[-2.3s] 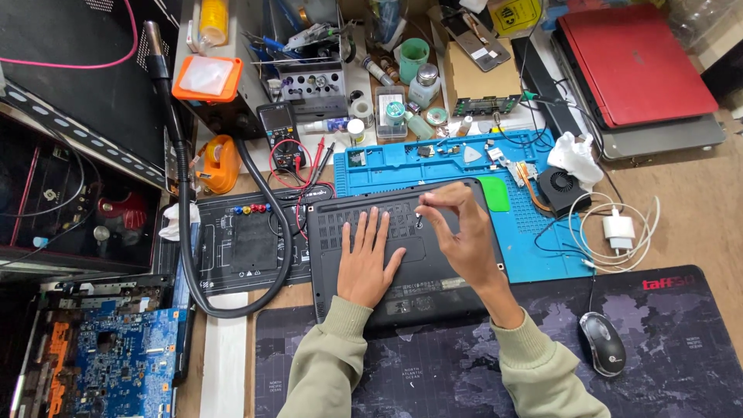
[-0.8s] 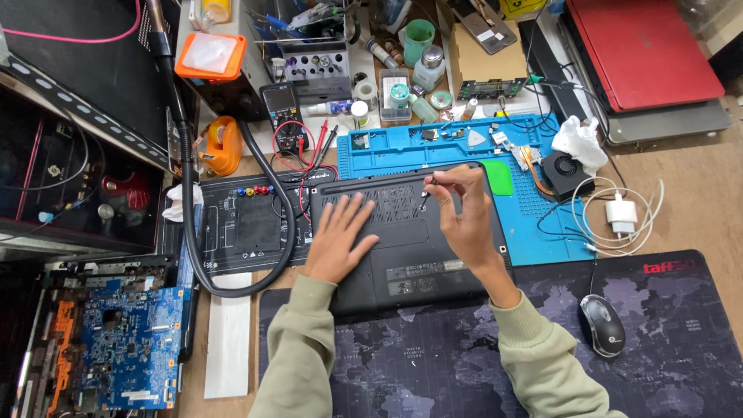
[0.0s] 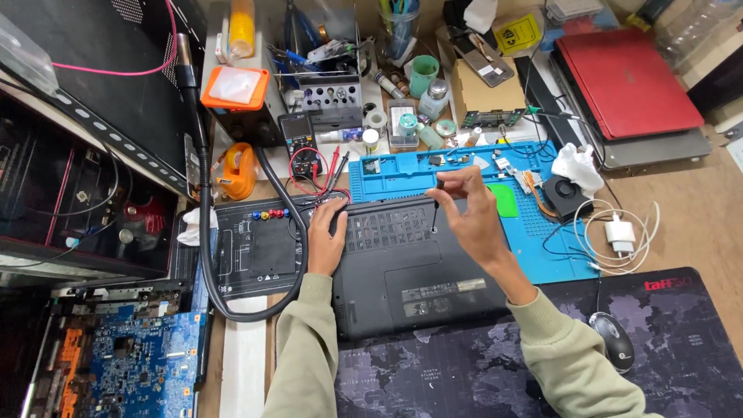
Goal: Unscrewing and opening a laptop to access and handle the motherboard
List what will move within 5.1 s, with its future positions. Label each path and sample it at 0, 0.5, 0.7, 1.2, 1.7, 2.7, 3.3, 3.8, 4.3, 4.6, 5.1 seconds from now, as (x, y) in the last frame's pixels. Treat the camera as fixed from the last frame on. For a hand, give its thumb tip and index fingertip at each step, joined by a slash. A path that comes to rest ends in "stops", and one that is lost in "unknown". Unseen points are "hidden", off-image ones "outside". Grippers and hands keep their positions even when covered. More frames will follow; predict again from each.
black Acer laptop: (418, 267) (410, 263) (406, 262) (394, 261) (385, 260) (392, 260) (422, 263) (435, 261) (440, 263) (449, 267) (461, 267)
small precision screwdriver: (437, 207) (391, 160) (348, 146) (296, 109) (284, 97) hidden hidden hidden hidden hidden hidden
left hand: (345, 213)/(350, 199) (343, 212)/(348, 199) (342, 213)/(348, 200) (343, 214)/(347, 201) (344, 213)/(348, 201) (343, 212)/(348, 201) (345, 219)/(350, 203) (349, 282)/(349, 258) (333, 260)/(321, 243) (345, 255)/(338, 243) (347, 278)/(338, 258)
right hand: (432, 190)/(442, 176) (391, 153)/(400, 133) (354, 144)/(359, 130) (308, 113)/(310, 112) (296, 103)/(291, 105) (348, 154)/(337, 139) (474, 264)/(479, 241) (481, 259)/(500, 235) (493, 255)/(504, 240) (505, 252)/(519, 236) (531, 269)/(540, 247)

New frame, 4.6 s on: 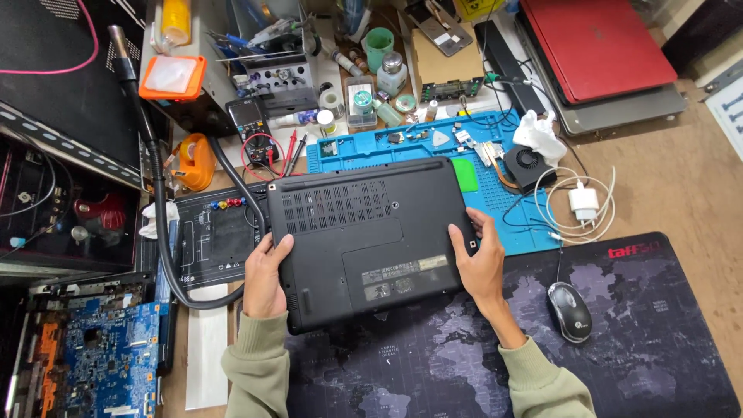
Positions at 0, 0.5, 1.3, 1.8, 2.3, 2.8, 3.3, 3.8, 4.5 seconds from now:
black Acer laptop: (371, 244) (376, 243) (285, 298) (332, 261) (577, 230) outside outside (736, 213) (705, 212)
left hand: (290, 237)/(286, 226) (283, 260)/(275, 241) (174, 344)/(180, 348) (267, 262)/(278, 245) (441, 216)/(463, 200) (528, 271)/(533, 256) (533, 271)/(531, 256) (532, 274)/(531, 257) (522, 277)/(525, 261)
right hand: (453, 226)/(469, 209) (482, 242)/(491, 219) (464, 286)/(444, 284) (471, 321)/(445, 315) (642, 355)/(628, 314) outside outside (734, 285)/(701, 296) (723, 286)/(709, 342)

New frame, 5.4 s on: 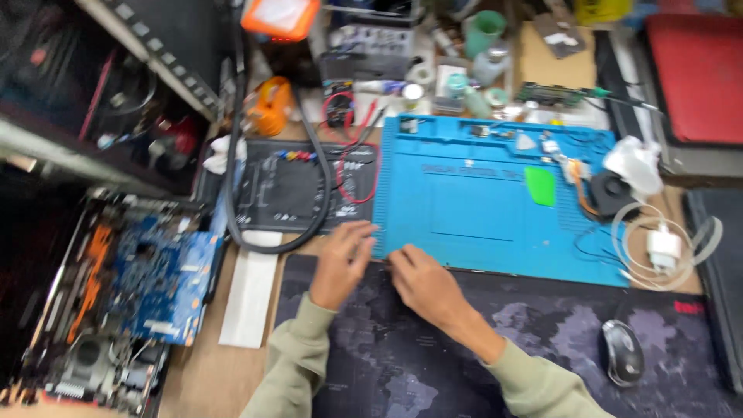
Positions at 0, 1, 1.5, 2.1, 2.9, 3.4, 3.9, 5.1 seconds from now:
blue laptop motherboard: (163, 282) (165, 264) (148, 266) (174, 261) (396, 253) (433, 241) (437, 240) (437, 236)
left hand: (371, 240)/(378, 228) (158, 236)/(139, 226) (127, 239)/(103, 222) (140, 233)/(97, 216) (351, 214)/(331, 192) (392, 207)/(377, 193) (377, 207)/(376, 192) (374, 207)/(377, 193)
right hand: (394, 272)/(391, 261) (233, 291)/(205, 271) (238, 292)/(204, 271) (277, 244)/(273, 219) (458, 228)/(456, 215) (488, 217)/(486, 206) stops

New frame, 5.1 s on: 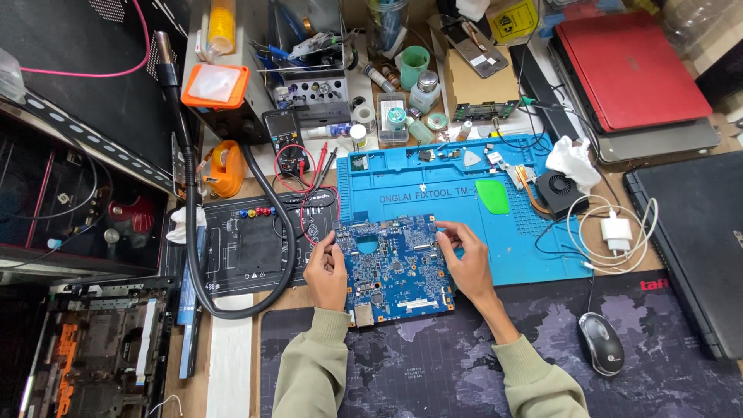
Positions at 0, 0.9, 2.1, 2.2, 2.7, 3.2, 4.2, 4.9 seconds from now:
left hand: (334, 249)/(334, 234) (334, 249)/(334, 234) (332, 249)/(334, 234) (332, 249)/(334, 234) (332, 249)/(333, 234) (333, 250)/(333, 235) (327, 256)/(332, 242) (315, 245)/(323, 235)

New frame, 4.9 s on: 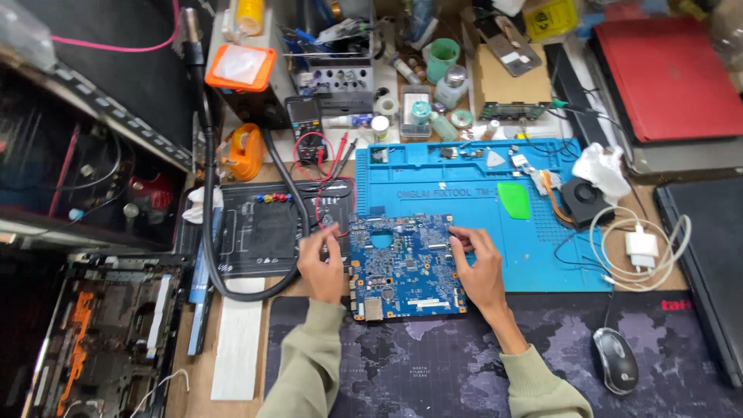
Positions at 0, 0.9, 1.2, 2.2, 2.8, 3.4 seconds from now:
black hot air gun with hose: (197, 67) (182, 70) (182, 61) (452, 258) (443, 277) (441, 268)
left hand: (330, 236)/(338, 226) (196, 91)/(176, 89) (196, 78)/(173, 74) (428, 256)/(438, 241) (423, 287)/(445, 268) (442, 282)/(437, 244)
right hand: (456, 239)/(451, 228) (450, 240)/(446, 230) (451, 238)/(446, 230) (434, 272)/(448, 242) (444, 284)/(447, 264) (424, 272)/(428, 269)

